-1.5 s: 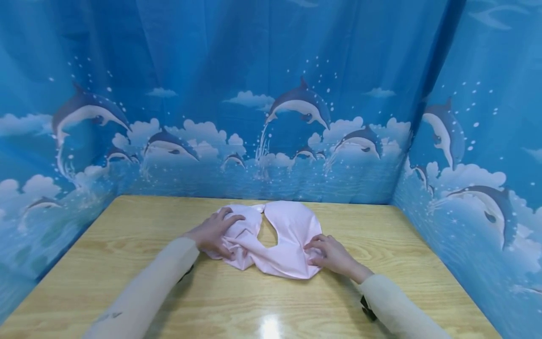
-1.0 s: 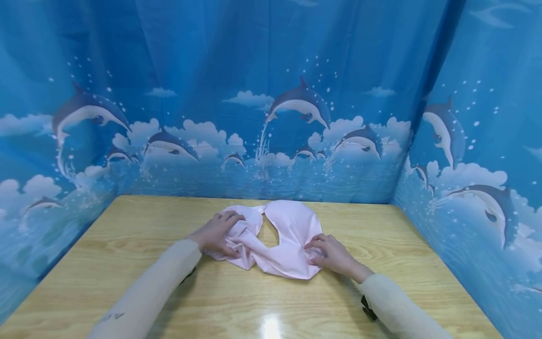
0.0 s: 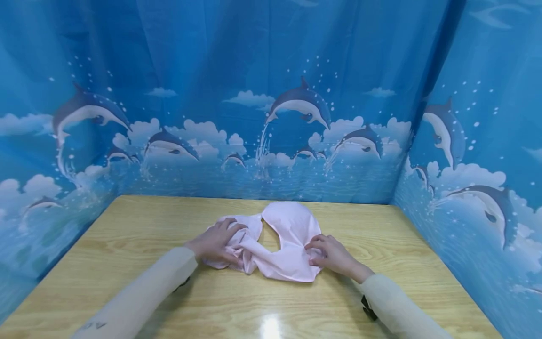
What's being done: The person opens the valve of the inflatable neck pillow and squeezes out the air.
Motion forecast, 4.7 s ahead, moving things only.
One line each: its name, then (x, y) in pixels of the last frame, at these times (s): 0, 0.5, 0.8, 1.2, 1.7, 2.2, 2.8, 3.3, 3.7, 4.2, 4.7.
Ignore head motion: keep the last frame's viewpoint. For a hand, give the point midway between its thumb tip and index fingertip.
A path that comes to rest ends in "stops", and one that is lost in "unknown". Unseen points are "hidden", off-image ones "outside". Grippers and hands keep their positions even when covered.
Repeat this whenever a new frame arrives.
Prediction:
left hand: (245, 245) (250, 243) (251, 243) (251, 243) (253, 254) (254, 252) (253, 257) (255, 251) stops

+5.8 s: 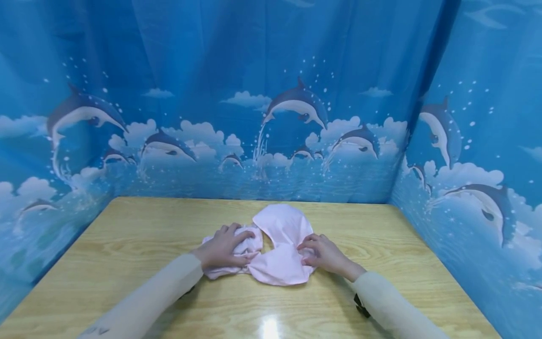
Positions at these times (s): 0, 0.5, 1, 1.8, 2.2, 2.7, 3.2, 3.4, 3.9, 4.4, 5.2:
left hand: (254, 249) (247, 258) (242, 262) (245, 257) (247, 260) (255, 256) (259, 246) (262, 245) (267, 245) (268, 247) (268, 255)

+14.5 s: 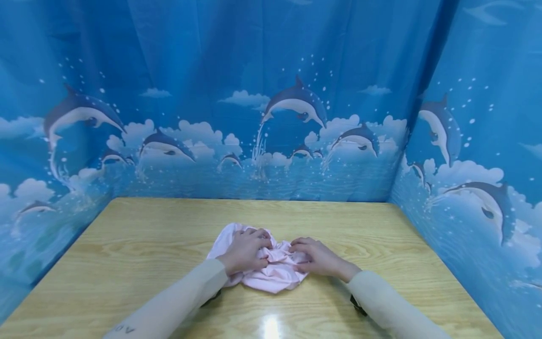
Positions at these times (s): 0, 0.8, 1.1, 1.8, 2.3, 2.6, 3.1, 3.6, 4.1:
left hand: (270, 256) (263, 241) (245, 234) (266, 249) (270, 256) (269, 256) (270, 257) (273, 264) (274, 265)

